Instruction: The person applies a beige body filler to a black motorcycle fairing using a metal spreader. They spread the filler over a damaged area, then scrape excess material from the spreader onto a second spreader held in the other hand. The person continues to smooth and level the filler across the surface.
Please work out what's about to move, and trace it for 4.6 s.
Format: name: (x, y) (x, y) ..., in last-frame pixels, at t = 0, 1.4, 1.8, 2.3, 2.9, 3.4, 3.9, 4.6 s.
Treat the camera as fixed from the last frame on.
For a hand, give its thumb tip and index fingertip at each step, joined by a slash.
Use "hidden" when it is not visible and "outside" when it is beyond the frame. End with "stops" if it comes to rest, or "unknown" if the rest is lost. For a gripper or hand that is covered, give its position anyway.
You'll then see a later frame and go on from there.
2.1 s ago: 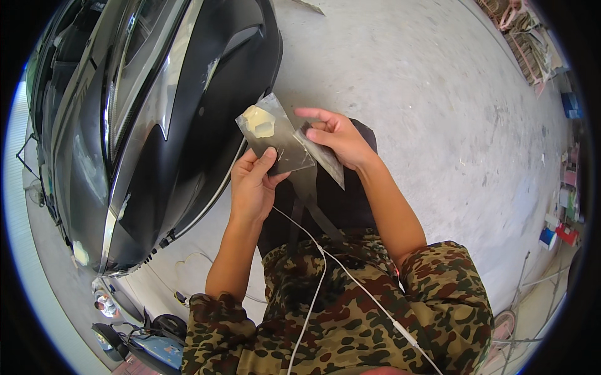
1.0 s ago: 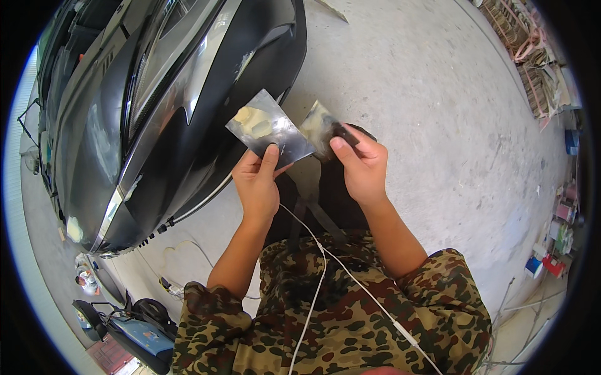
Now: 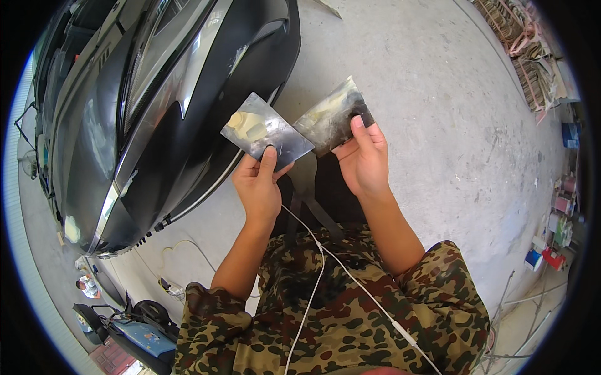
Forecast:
metal spreader with beige filler blob: (266, 133) (304, 147) (258, 137) (247, 143) (255, 145) (261, 161) stops
stained metal spreader: (333, 117) (336, 148) (342, 143) (323, 157) (341, 151) (300, 139) (288, 142) (278, 157)
left hand: (267, 148)/(272, 138) (295, 160)/(305, 156) (266, 155)/(272, 146) (254, 160)/(260, 150) (255, 162)/(262, 153) (254, 174)/(265, 167) (257, 178)/(264, 166) (255, 178)/(258, 161)
right hand: (354, 120)/(340, 109) (334, 121)/(320, 125) (342, 131)/(337, 129) (327, 142)/(327, 149) (339, 134)/(333, 135) (308, 160)/(290, 148) (297, 161)/(275, 153) (283, 173)/(264, 163)

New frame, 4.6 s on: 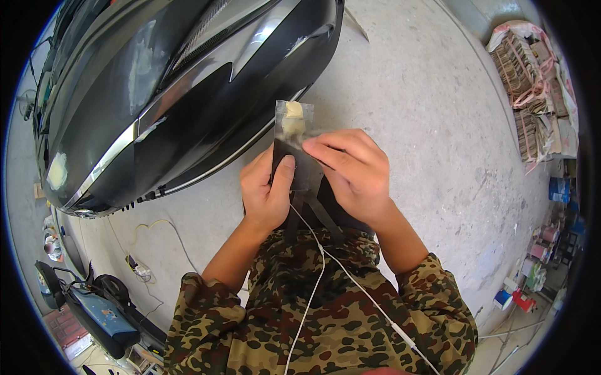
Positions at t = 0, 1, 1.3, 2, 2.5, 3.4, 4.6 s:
metal spreader with beige filler blob: (294, 145) (99, 176) (96, 169) (96, 163) stops
stained metal spreader: (324, 141) (218, 65) (187, 17) (169, 50) (166, 51) (183, 47) (180, 76)
left hand: (288, 159)/(292, 144) (101, 207)/(92, 183) (97, 198)/(85, 177) (102, 197)/(90, 176) (101, 197)/(88, 178) (99, 194)/(88, 174) (99, 196)/(86, 173)
right hand: (321, 159)/(313, 143) (237, 95)/(208, 85) (200, 59)/(173, 55) (183, 98)/(164, 99) (181, 104)/(165, 105) (192, 97)/(177, 98) (181, 126)/(163, 114)

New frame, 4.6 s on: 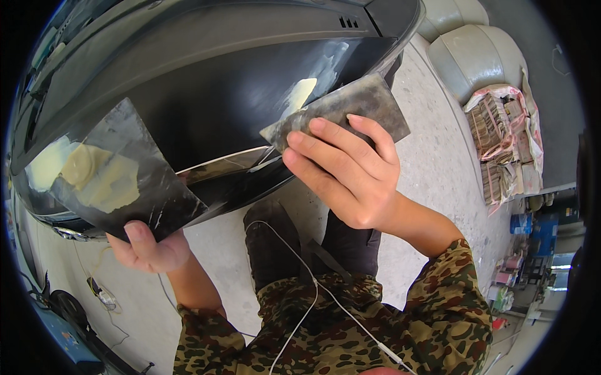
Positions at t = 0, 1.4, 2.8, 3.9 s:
metal spreader with beige filler blob: (124, 178) (127, 175) (186, 166) (150, 140)
stained metal spreader: (340, 119) (375, 93) (404, 85) (410, 66)
left hand: (132, 228)/(106, 186) (127, 221)/(92, 175) (180, 217)/(161, 176) (141, 186)/(138, 152)
right hand: (316, 169)/(302, 150) (349, 130)/(336, 109) (385, 133)/(383, 106) (392, 93)/(384, 70)

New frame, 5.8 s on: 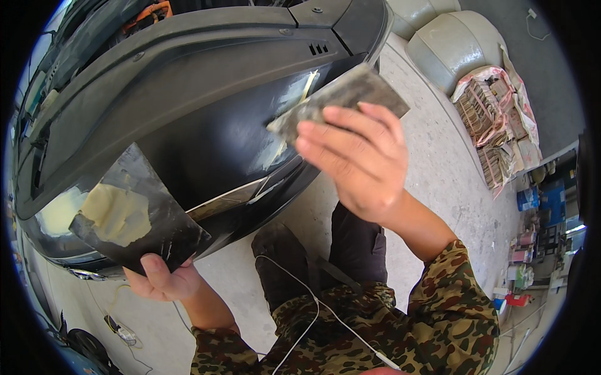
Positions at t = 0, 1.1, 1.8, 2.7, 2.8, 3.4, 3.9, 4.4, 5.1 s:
stained metal spreader: (340, 108) (331, 116) (342, 91) (328, 121) (346, 103) (319, 118) (348, 80) (313, 149) (365, 67)
left hand: (143, 256)/(123, 220) (143, 254)/(127, 220) (138, 252)/(128, 220) (139, 253)/(122, 218) (139, 253)/(122, 216) (138, 255)/(122, 217) (138, 250)/(120, 213) (137, 249)/(116, 211) (133, 247)/(117, 211)
right hand: (323, 151)/(308, 137) (316, 161)/(297, 147) (333, 127)/(309, 112) (306, 172)/(293, 155) (323, 148)/(310, 130) (301, 173)/(283, 156) (332, 118)/(315, 102) (293, 203)/(279, 191) (356, 92)/(343, 74)

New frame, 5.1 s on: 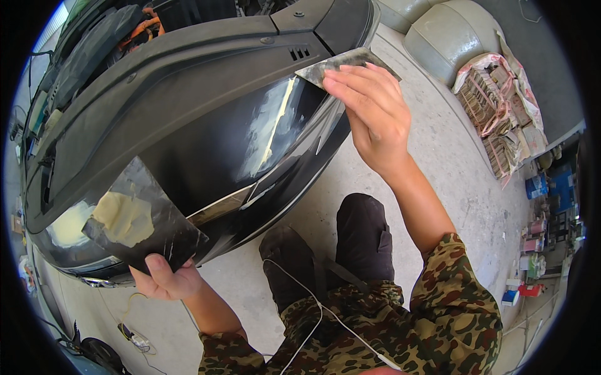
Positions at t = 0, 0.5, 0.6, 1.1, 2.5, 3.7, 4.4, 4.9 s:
metal spreader with beige filler blob: (142, 218) (139, 220) (138, 221) (136, 223) (131, 218) (120, 221) (115, 221) (111, 229)
stained metal spreader: (349, 73) (345, 77) (344, 78) (337, 94) (332, 131) (320, 113) (337, 111) (338, 111)
left hand: (145, 256)/(129, 224) (144, 260)/(131, 228) (144, 261)/(130, 228) (143, 262)/(120, 229) (137, 260)/(113, 223) (122, 261)/(105, 225) (119, 262)/(110, 232) (122, 264)/(100, 247)
right hand: (344, 98)/(327, 83) (341, 102)/(324, 88) (339, 106)/(322, 91) (326, 127)/(311, 117) (315, 176)/(305, 171) (307, 160)/(294, 162) (316, 155)/(306, 156) (315, 149)/(307, 149)

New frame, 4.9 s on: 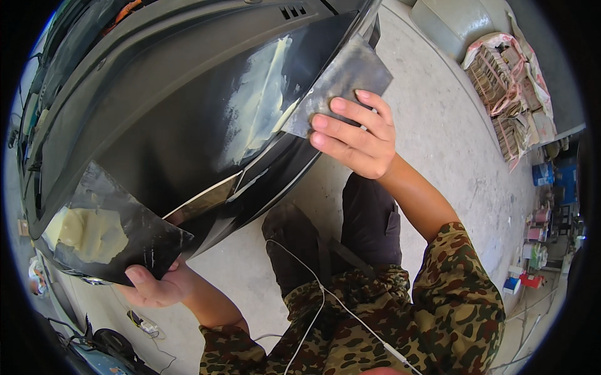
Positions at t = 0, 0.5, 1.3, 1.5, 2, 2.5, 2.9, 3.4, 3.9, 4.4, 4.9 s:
stained metal spreader: (342, 92) (334, 96) (338, 84) (339, 71) (343, 101) (348, 81) (346, 112) (327, 100) (327, 101) (317, 99) (322, 104)
left hand: (129, 262)/(106, 250) (134, 258)/(101, 262) (127, 261)/(111, 250) (128, 262)/(109, 253) (134, 256)/(101, 247) (138, 248)/(103, 253) (127, 261)/(113, 231) (130, 264)/(115, 228) (136, 255)/(111, 245) (130, 263)/(114, 231) (129, 264)/(113, 235)
right hand: (318, 133)/(309, 134) (317, 146)/(304, 147) (323, 137)/(309, 133) (327, 121)/(309, 110) (323, 147)/(314, 141) (336, 123)/(317, 109) (322, 159)/(312, 155) (307, 161)/(293, 160) (310, 154)/(299, 156) (300, 162)/(286, 165) (307, 163)/(294, 166)

